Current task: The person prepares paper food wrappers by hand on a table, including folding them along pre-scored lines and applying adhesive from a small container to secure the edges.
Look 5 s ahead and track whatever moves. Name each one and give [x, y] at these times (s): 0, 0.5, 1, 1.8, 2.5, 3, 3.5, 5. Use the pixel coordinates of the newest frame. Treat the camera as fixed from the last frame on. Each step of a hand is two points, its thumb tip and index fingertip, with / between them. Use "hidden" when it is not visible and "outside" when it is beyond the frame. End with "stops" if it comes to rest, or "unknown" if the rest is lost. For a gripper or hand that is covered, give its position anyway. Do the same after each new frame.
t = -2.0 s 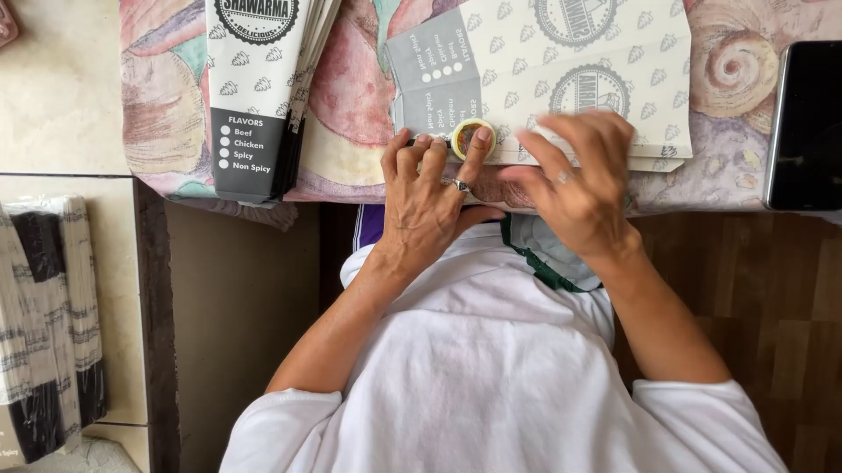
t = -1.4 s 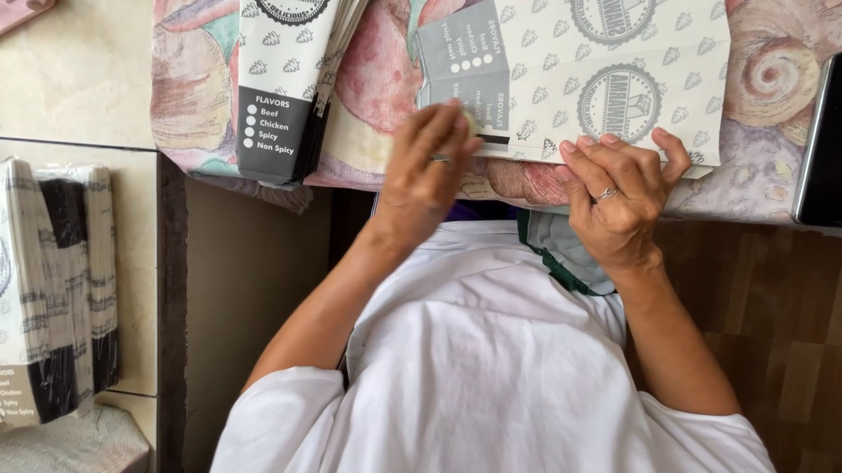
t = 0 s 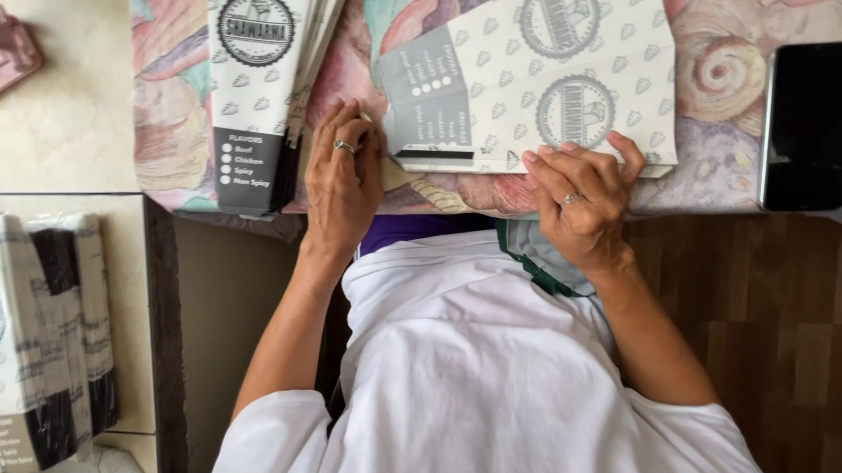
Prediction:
small round jar with yellow rim: [367, 124] [346, 127] stops
printed shawarma paper wrapper: [537, 81] [538, 84] [534, 84] [546, 49] [532, 53] [528, 61] [516, 63] [544, 97]
left hand: [377, 135]/[371, 126] [423, 145]/[421, 158] [403, 153]/[405, 168] [499, 189]/[487, 163] [511, 184]/[493, 134] [517, 183]/[491, 131] [515, 182]/[489, 129] [425, 110]/[436, 112]
right hand: [527, 167]/[526, 154] [518, 177]/[527, 152] [516, 161]/[530, 151] [583, 105]/[583, 121] [540, 117]/[519, 135] unknown

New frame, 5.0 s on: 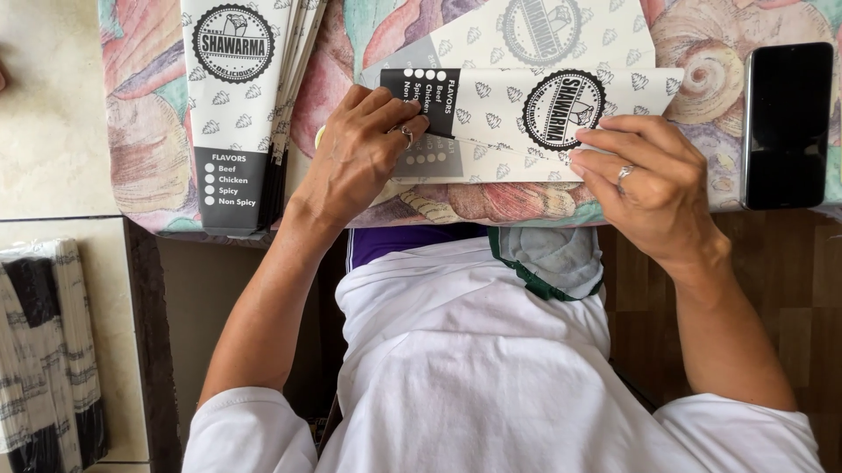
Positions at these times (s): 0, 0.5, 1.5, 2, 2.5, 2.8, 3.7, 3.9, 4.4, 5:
small round jar with yellow rim: [321, 137] [321, 137] [321, 137] [321, 137] [321, 137] [321, 137] [321, 137] [321, 137] [321, 137] [365, 117]
left hand: [408, 123]/[419, 125] [403, 122]/[423, 123] [417, 120]/[427, 124] [431, 130]/[433, 132] [434, 131]/[451, 128] [439, 127]/[433, 151] [453, 152]/[456, 145] [458, 168]/[460, 155] [530, 241]/[524, 139] [506, 218]/[489, 162]
right hand: [572, 149]/[575, 154] [602, 161]/[601, 163] [609, 153]/[610, 151] [613, 148]/[613, 158] [624, 155]/[624, 161] [627, 155]/[622, 160] [636, 169]/[599, 163] [611, 166]/[595, 157] [561, 193]/[575, 158] [345, 142]/[335, 154]

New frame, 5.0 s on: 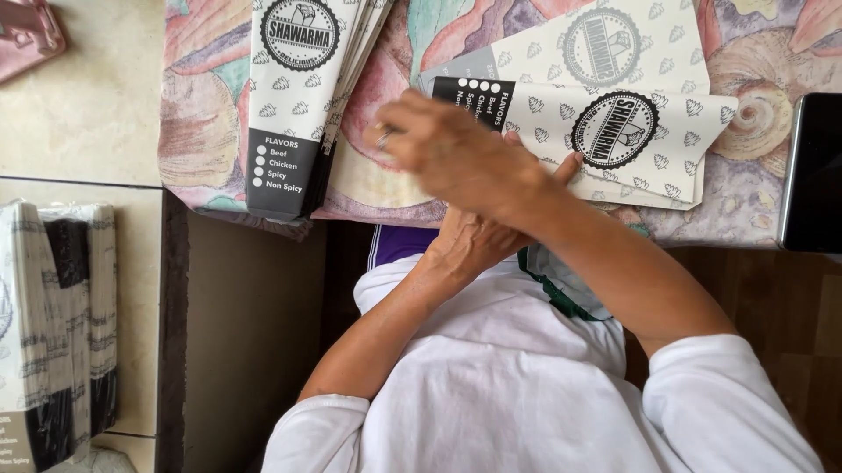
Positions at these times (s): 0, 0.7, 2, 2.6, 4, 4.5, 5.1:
small round jar with yellow rim: [435, 120] [490, 96] [452, 78] [690, 97] [453, 87] [766, 115] [654, 123]
left hand: [546, 232]/[538, 175] [545, 236]/[574, 159] [545, 235]/[549, 175] [556, 235]/[583, 157] [554, 236]/[539, 184] [565, 236]/[589, 157] [564, 240]/[587, 160]
right hand: [407, 138]/[396, 150] [478, 108]/[472, 87] [448, 100]/[442, 77] [668, 110]/[675, 86] [448, 103]/[443, 79] [722, 119]/[750, 92] [626, 138]/[634, 109]

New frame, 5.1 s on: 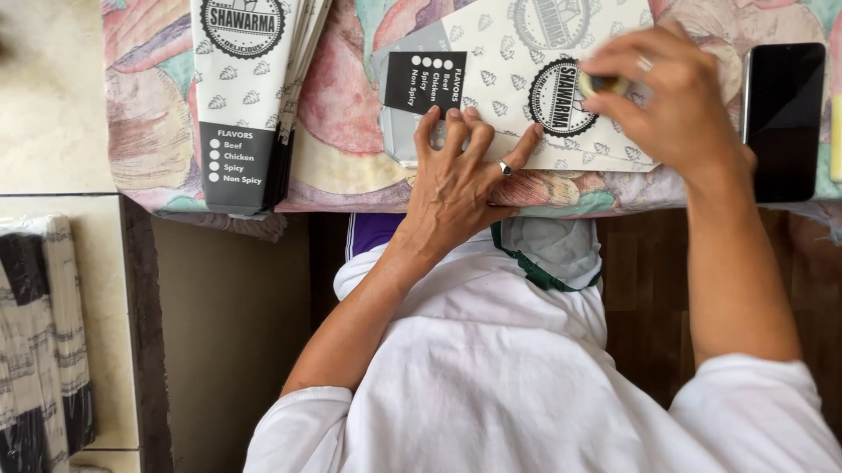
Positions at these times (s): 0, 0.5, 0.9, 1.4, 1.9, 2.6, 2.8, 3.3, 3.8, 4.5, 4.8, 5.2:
small round jar with yellow rim: [601, 83] [453, 61] [689, 49] stops
printed shawarma paper wrapper: [526, 93] [528, 99] [527, 92] [526, 91] [520, 80] [295, 34] [244, 71] stops
printed shawarma paper wrapper: [524, 37] [524, 37] [524, 37] [524, 37] [524, 37] [524, 37] [524, 37] [524, 37] [527, 77] stops
left hand: [528, 210]/[539, 125] [522, 209]/[532, 132] [537, 195]/[534, 124] [485, 124]/[551, 122] [487, 125]/[520, 108] [225, 46]/[236, 27] [252, 92]/[216, 90] [294, 115]/[226, 80] [451, 175]/[441, 133] [475, 173]/[455, 117] [431, 174]/[385, 90] [439, 176]/[392, 92]
right hand: [577, 101]/[581, 70] [452, 78]/[443, 55] [677, 61]/[683, 25] [678, 66]/[698, 23] [672, 69]/[691, 28] [672, 68]/[695, 25] [672, 67]/[694, 24] [659, 68]/[672, 44] [591, 167]/[606, 146] [586, 190]/[628, 121] [614, 184]/[653, 117] [614, 179]/[651, 125]

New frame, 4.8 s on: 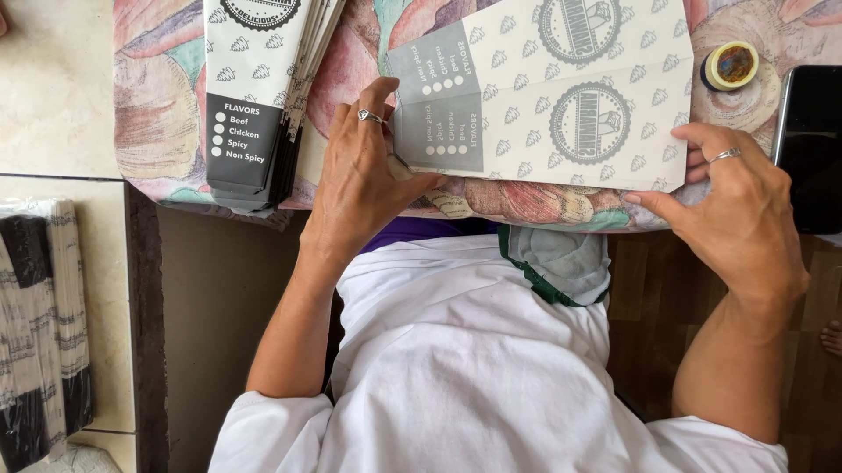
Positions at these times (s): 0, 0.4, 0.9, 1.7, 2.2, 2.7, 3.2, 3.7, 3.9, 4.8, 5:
left hand: [442, 181]/[399, 91] [450, 184]/[407, 94] [454, 179]/[421, 129] [450, 174]/[418, 133] [452, 176]/[418, 133] [453, 180]/[419, 133] [455, 176]/[422, 134] [448, 160]/[433, 154] [450, 166]/[434, 155] [439, 164]/[439, 152] [440, 164]/[436, 154]
right hand: [633, 202]/[681, 135] [633, 197]/[678, 143] [635, 196]/[681, 144] [549, 175]/[552, 164] [545, 173]/[553, 167] [552, 163]/[552, 164] [559, 152]/[562, 171] stops

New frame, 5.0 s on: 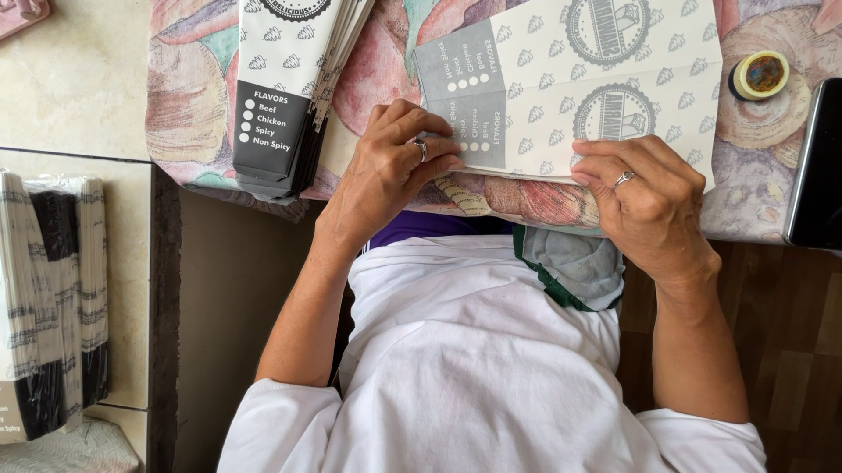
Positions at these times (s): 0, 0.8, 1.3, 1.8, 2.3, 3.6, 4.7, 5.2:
left hand: [463, 159]/[459, 149] [457, 154]/[454, 154] [457, 157]/[454, 160] [447, 152]/[436, 155] [446, 144]/[433, 152] [485, 199]/[497, 152] [513, 242]/[576, 160] [512, 242]/[582, 162]
right hand: [581, 154]/[581, 167] [566, 150]/[577, 170] [511, 165]/[522, 170] [514, 158]/[522, 165] [517, 153]/[519, 153] [559, 162]/[579, 158] [612, 162]/[628, 163] [607, 166]/[624, 160]

